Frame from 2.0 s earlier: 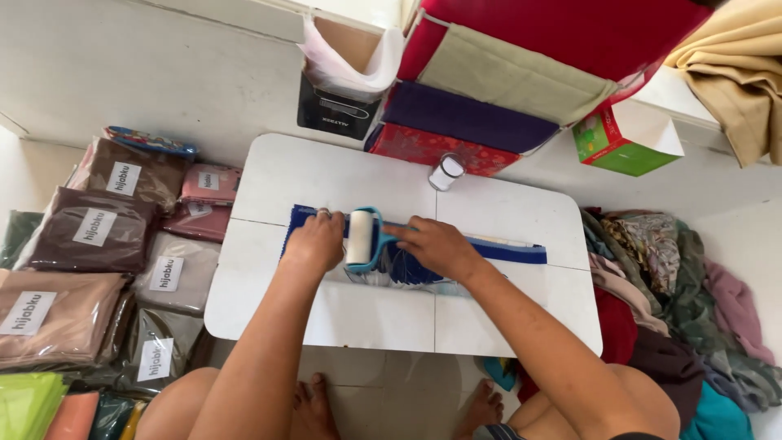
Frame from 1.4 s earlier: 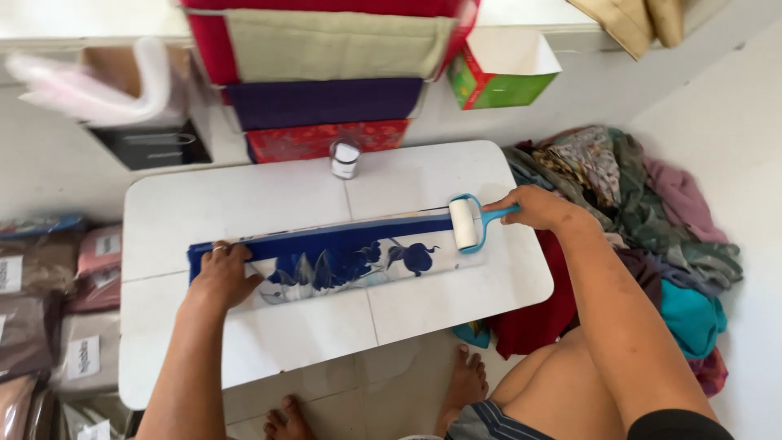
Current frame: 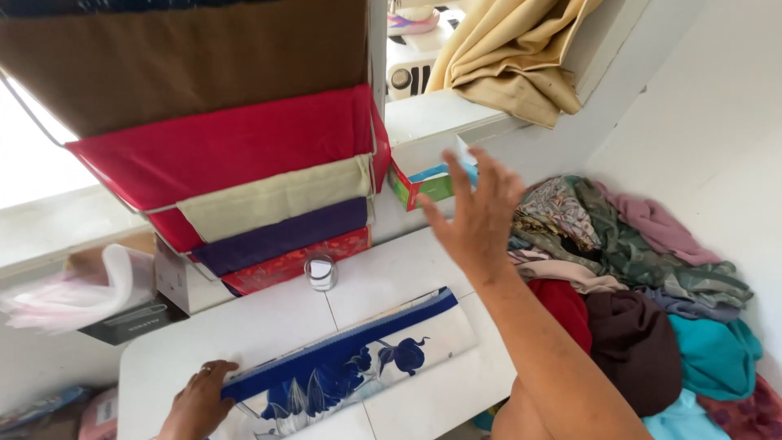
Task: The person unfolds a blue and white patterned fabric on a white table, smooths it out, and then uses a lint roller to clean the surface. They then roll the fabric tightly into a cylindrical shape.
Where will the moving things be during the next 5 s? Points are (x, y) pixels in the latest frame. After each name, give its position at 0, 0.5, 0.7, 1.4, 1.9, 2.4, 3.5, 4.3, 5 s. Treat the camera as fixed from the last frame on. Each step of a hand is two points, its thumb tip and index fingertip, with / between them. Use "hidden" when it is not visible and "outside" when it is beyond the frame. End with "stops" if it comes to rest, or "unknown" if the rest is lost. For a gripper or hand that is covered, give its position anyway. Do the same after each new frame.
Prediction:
blue-handled lint roller: (445, 174) (445, 174) (445, 174) (445, 174) (445, 174) (445, 174) (374, 272) (391, 339) (465, 300)
blue and white patterned fabric: (342, 373) (344, 371) (340, 370) (335, 358) (335, 377) stops
left hand: (228, 400)/(234, 371) (230, 407)/(231, 387) (224, 411)/(225, 396) outside/(223, 423) outside/(242, 404) outside/(232, 402) (286, 416)/(298, 385) (290, 434)/(295, 380) (287, 433)/(293, 380)
right hand: (417, 198)/(438, 157) (432, 318)/(423, 303) (436, 316)/(428, 305) (468, 318)/(450, 313) (428, 343)/(418, 313) (439, 359)/(423, 316) (414, 286)/(400, 261) (423, 330)/(399, 325) (490, 294)/(468, 284)

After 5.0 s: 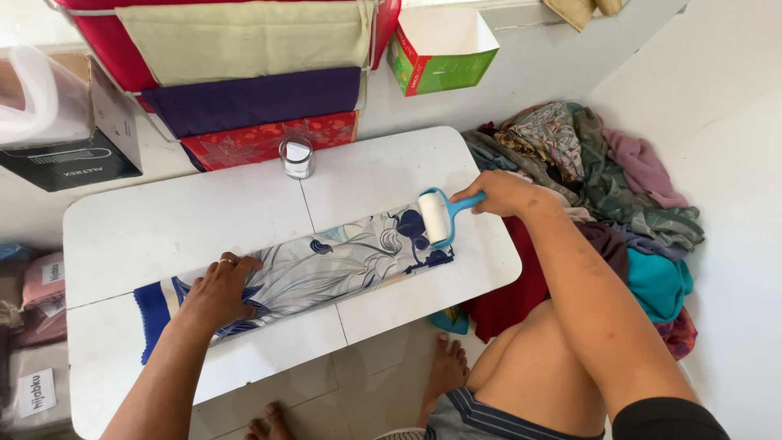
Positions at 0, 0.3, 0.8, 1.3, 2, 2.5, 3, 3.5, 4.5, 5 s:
blue-handled lint roller: (445, 214) (445, 214) (328, 262) (448, 236) (407, 228) (305, 273) (215, 299) (152, 328) (160, 299) (366, 237)
left hand: (247, 314)/(257, 266) (245, 313)/(257, 265) (258, 309)/(259, 265) (257, 311)/(260, 264) (231, 325)/(222, 315) (175, 319)/(158, 298) (175, 298)/(154, 280) (163, 281)/(162, 268) (145, 292)/(147, 277) (191, 311)/(182, 285)
right hand: (472, 209)/(451, 197) (473, 212)/(453, 198) (357, 257)/(333, 246) (481, 239)/(456, 225) (441, 232)/(420, 219) (329, 269)/(307, 261) (226, 293)/(205, 289) (184, 320)/(154, 312) (194, 296)/(163, 286) (399, 235)/(374, 224)

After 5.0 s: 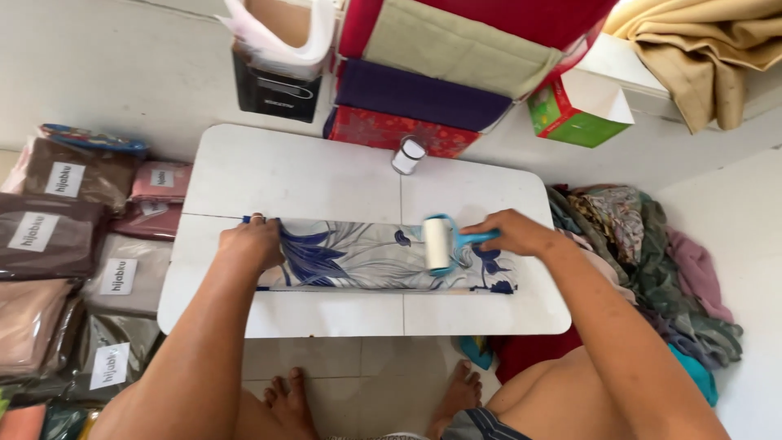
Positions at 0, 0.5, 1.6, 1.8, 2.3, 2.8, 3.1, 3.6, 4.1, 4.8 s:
blue-handled lint roller: (450, 242) (454, 231) (497, 262) (529, 268) (419, 259) (254, 263) (351, 221) (603, 114) (599, 107) (599, 107)
left hand: (273, 254)/(269, 228) (277, 265)/(268, 227) (270, 285)/(275, 223) (266, 285)/(264, 233) (246, 249)/(248, 233) (243, 222)/(250, 210) (260, 231)/(258, 225) (292, 271)/(287, 249) (306, 263)/(295, 230) (433, 237)/(422, 203)
right hand: (483, 251)/(463, 233) (489, 239)/(471, 221) (541, 276)/(514, 255) (573, 283)/(547, 260) (452, 267)/(431, 252) (287, 261)/(264, 248) (391, 233)/(375, 208) (627, 136)/(644, 110) (542, 205)/(559, 213) (500, 233)/(508, 238)

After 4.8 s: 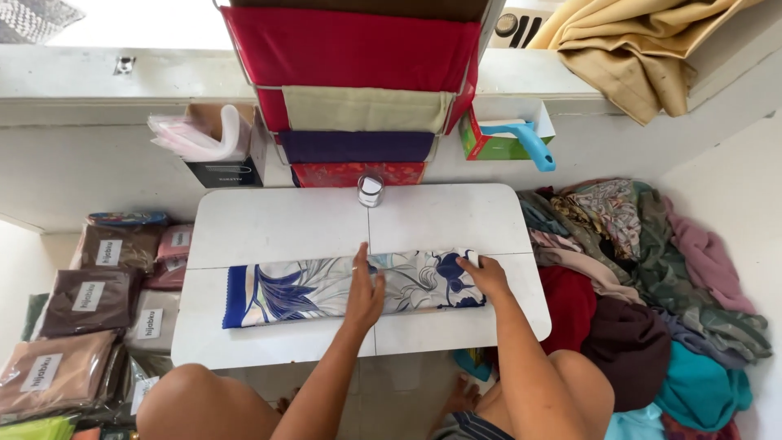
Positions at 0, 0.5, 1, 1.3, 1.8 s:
blue and white patterned fabric: (354, 287) (388, 285) (339, 286) (344, 283) (328, 282)
left hand: (377, 272)/(364, 243) (422, 272)/(402, 242) (299, 254)/(310, 269) (287, 273)/(293, 276) (264, 279)/(269, 283)
right hand: (453, 257)/(472, 258) (488, 242)/(492, 245) (316, 279)/(315, 262) (372, 274)/(371, 269) (343, 314)/(352, 280)

